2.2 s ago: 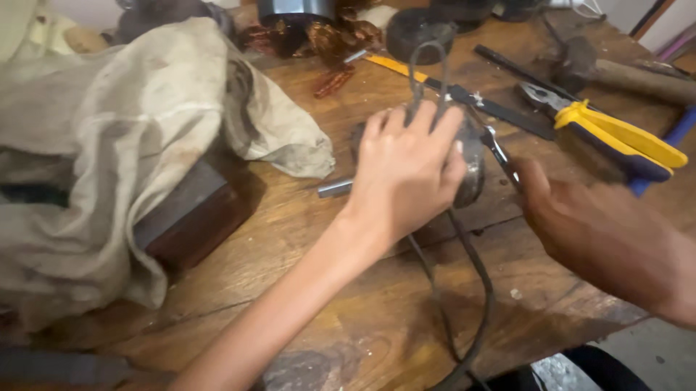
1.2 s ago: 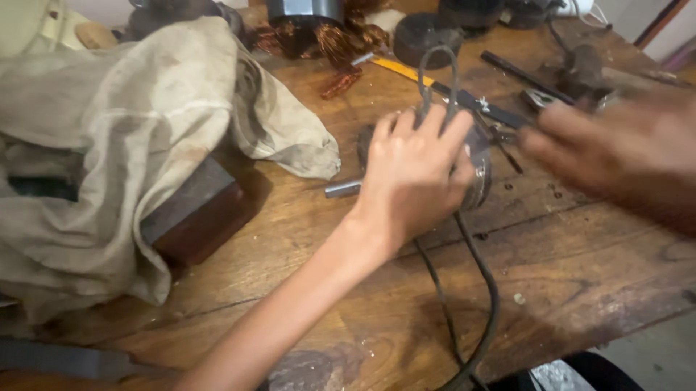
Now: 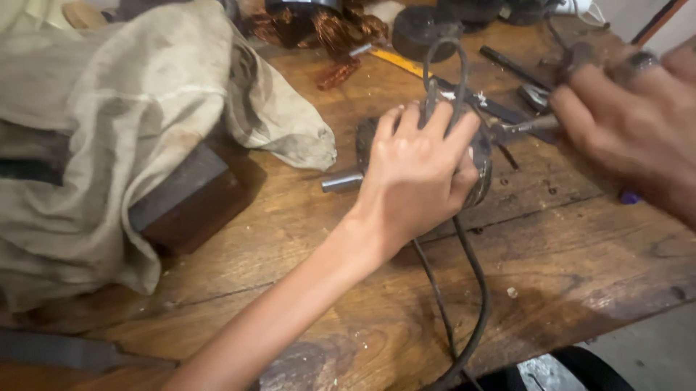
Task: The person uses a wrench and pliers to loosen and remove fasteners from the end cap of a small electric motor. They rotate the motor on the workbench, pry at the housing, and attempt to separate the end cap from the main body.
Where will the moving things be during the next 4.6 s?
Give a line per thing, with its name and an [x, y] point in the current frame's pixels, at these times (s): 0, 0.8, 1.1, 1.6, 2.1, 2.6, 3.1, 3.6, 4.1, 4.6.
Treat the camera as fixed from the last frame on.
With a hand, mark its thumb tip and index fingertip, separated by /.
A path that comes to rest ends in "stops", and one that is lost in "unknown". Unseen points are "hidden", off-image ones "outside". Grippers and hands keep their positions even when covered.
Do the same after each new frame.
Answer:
small silver wrench: [533, 127] [497, 167] [517, 168] stops
left hand: [460, 153]/[465, 119] [461, 149]/[469, 117] [460, 152]/[461, 129] [458, 149]/[459, 124] [456, 149]/[458, 125] [455, 149]/[456, 125] [455, 152]/[457, 128] [455, 149]/[456, 124] [454, 149]/[457, 124] [452, 150]/[454, 130]
right hand: [556, 127]/[573, 99] [502, 167]/[504, 148] [497, 136]/[490, 144] [499, 134]/[494, 131] [489, 138]/[481, 137] [494, 147]/[492, 138] [497, 145]/[490, 129] [494, 135]/[489, 129] [499, 161]/[497, 155] [495, 149]/[482, 136]

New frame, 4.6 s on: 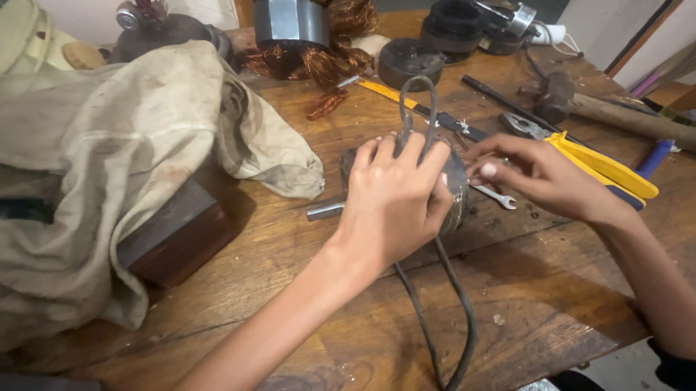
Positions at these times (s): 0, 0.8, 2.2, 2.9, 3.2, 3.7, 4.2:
small black electric motor with cord: [433, 190] [430, 188] [407, 184] [407, 184] [406, 183] [405, 180] [404, 199]
long thin motor bolt: hidden hidden hidden [340, 172] [305, 171] [397, 150] [501, 126]
left hand: [433, 180]/[434, 161] [431, 179]/[432, 156] [362, 174]/[358, 161] [303, 187]/[291, 186] [254, 178]/[249, 167] [294, 95]/[279, 76] [479, 126]/[464, 113]
right hand: [477, 176]/[465, 162] [495, 175]/[486, 163] [459, 187]/[452, 131] [461, 188]/[452, 124] [462, 190]/[450, 131] [464, 183]/[479, 99] [539, 170]/[548, 99]

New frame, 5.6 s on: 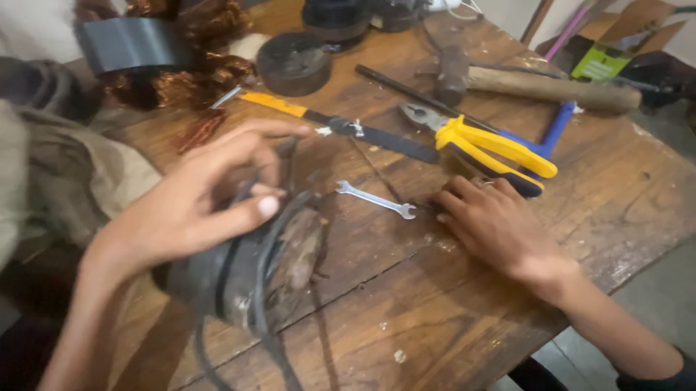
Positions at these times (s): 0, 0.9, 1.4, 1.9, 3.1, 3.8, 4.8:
small black electric motor with cord: [245, 261] [244, 261] [242, 273] [252, 290] [238, 312] [247, 302] [247, 304]
left hand: [274, 202]/[267, 194] [288, 178]/[301, 148] [284, 168]/[276, 120] [240, 253]/[231, 211] [132, 305]/[133, 267] [180, 268]/[190, 248] [134, 231]/[159, 237]
right hand: [444, 220]/[438, 199] [377, 251]/[361, 197] [391, 216]/[372, 187] [395, 227]/[380, 210] [330, 280]/[326, 269] [332, 264]/[326, 252] [337, 257]/[324, 239]

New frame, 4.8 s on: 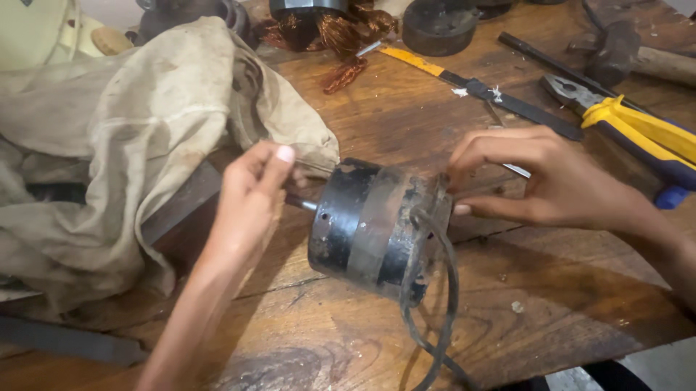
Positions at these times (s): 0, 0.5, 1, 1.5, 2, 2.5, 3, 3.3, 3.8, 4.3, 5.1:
small black electric motor with cord: [378, 230] [373, 228] [371, 227] [406, 240] [406, 240] [387, 216] [392, 213] [392, 220] [393, 221] [365, 246] [366, 242]
small silver wrench: [515, 169] [515, 169] [515, 169] [515, 169] [515, 169] [515, 169] [515, 169] [515, 169] [505, 163] [515, 154] [439, 181]
long thin motor bolt: [312, 168] [291, 160] [179, 76] [448, 146] [554, 148] [607, 149] [601, 162] stops
left hand: [290, 151]/[303, 163] [249, 139]/[251, 166] [95, 170]/[135, 165] [384, 130]/[380, 145] [439, 173]/[417, 133] [415, 301]/[400, 237] [479, 341]/[402, 220] [425, 295]/[391, 204] [414, 319]/[384, 215] [355, 309]/[348, 281] [287, 178]/[283, 163]
right hand: [462, 211]/[454, 192] [456, 211]/[450, 192] [452, 206]/[445, 193] [531, 144]/[499, 113] [580, 96]/[585, 69] [620, 163]/[622, 150] [633, 183]/[642, 125] [585, 274]/[575, 213] [510, 176]/[510, 161] [517, 165]/[517, 148] [449, 242]/[438, 171]

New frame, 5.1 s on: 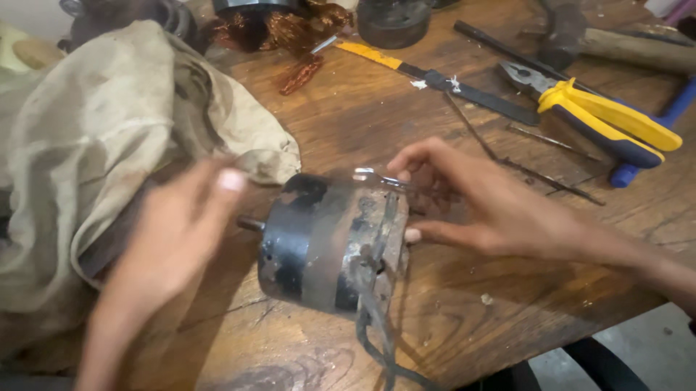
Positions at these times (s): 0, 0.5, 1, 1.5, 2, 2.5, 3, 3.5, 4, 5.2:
small black electric motor with cord: [332, 245] [337, 248] [356, 258] [367, 241] [350, 250] [381, 310] [377, 299] [392, 308] [397, 249] [399, 241]
small silver wrench: [389, 181] [372, 130] [361, 159] [396, 163] [410, 179] [514, 232] [468, 286] [498, 298] [537, 202] [460, 194]
left hand: [245, 185]/[243, 169] [250, 245]/[263, 270] [300, 299]/[295, 304] [314, 276]/[273, 270] [353, 350]/[311, 189] [394, 334]/[416, 344] [358, 349]/[339, 275] [362, 329]/[364, 309] [394, 289]/[397, 284] [415, 320]/[397, 245]
right hand: [417, 237]/[401, 165] [391, 185]/[363, 125] [392, 162]/[365, 149] [426, 185]/[405, 155] [441, 207]/[416, 171] [529, 247]/[513, 229] [460, 353]/[466, 295] [491, 272]/[479, 273] [546, 231]/[536, 211] [483, 224]/[477, 200]

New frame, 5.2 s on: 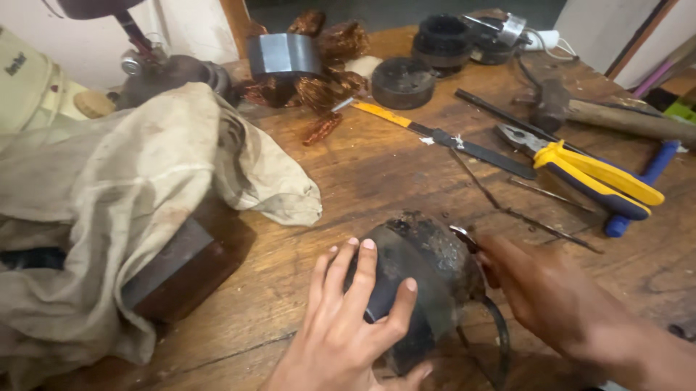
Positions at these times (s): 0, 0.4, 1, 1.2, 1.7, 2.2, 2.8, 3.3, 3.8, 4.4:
small black electric motor with cord: [413, 285] [415, 296] [420, 303] [418, 299] [423, 297] [419, 288] [417, 289] [423, 301] stops
small silver wrench: [470, 241] [460, 219] [520, 260] [511, 261] [507, 258] [470, 245] [466, 228] [524, 233] [492, 243] [528, 278]
left hand: [429, 366]/[411, 288] [429, 374]/[411, 308] [412, 332]/[424, 320] [425, 356]/[422, 322] [428, 327]/[434, 312] [397, 310]/[411, 286] [403, 315]/[412, 301] [408, 328]/[421, 321] [408, 338]/[424, 321] [401, 335]/[411, 308]
right hand: [489, 271]/[482, 248] [460, 245]/[440, 224] [567, 278]/[526, 247] [559, 282]/[520, 252] [530, 273]/[512, 256] [485, 266]/[475, 244] [461, 245]/[460, 236] [521, 257]/[515, 237] [488, 277]/[483, 262] [575, 307]/[540, 269]

